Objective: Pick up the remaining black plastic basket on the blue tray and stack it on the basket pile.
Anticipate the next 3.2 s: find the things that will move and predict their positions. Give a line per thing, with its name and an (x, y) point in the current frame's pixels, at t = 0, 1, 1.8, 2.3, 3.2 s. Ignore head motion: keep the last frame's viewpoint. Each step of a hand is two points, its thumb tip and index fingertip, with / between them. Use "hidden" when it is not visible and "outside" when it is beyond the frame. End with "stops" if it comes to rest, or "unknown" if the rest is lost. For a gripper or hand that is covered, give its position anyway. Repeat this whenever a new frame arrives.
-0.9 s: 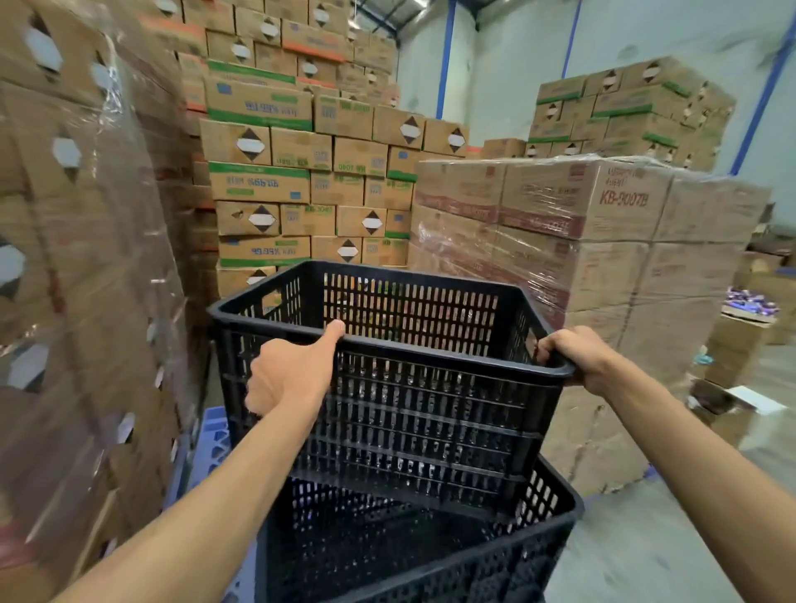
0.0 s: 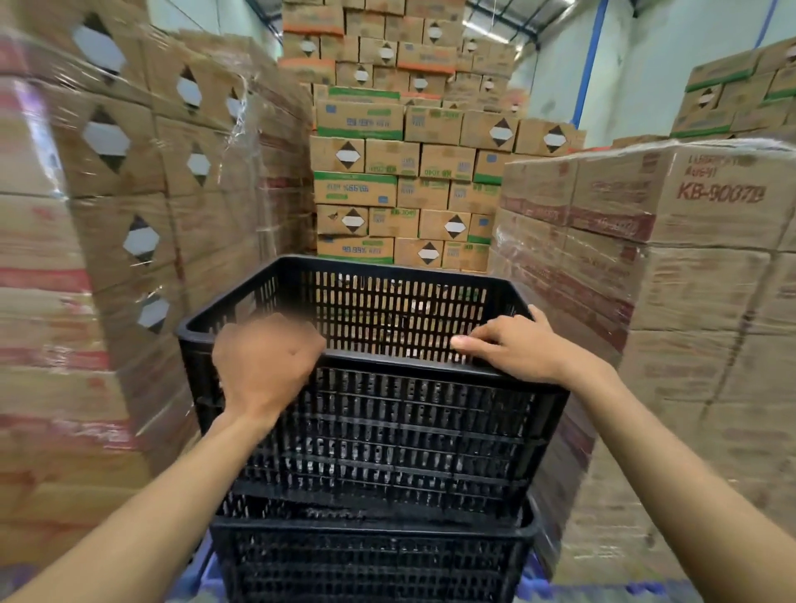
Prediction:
black plastic basket: (373, 392) (375, 406) (382, 406) (378, 410) (375, 400)
left hand: (303, 322)/(294, 358) (289, 327)/(288, 363) (288, 339)/(268, 292) (274, 321)/(242, 278) (287, 268)/(292, 260)
right hand: (451, 335)/(455, 358) (428, 376)/(439, 380) (479, 322)/(481, 307) (497, 306)/(517, 300) (537, 285)/(524, 290)

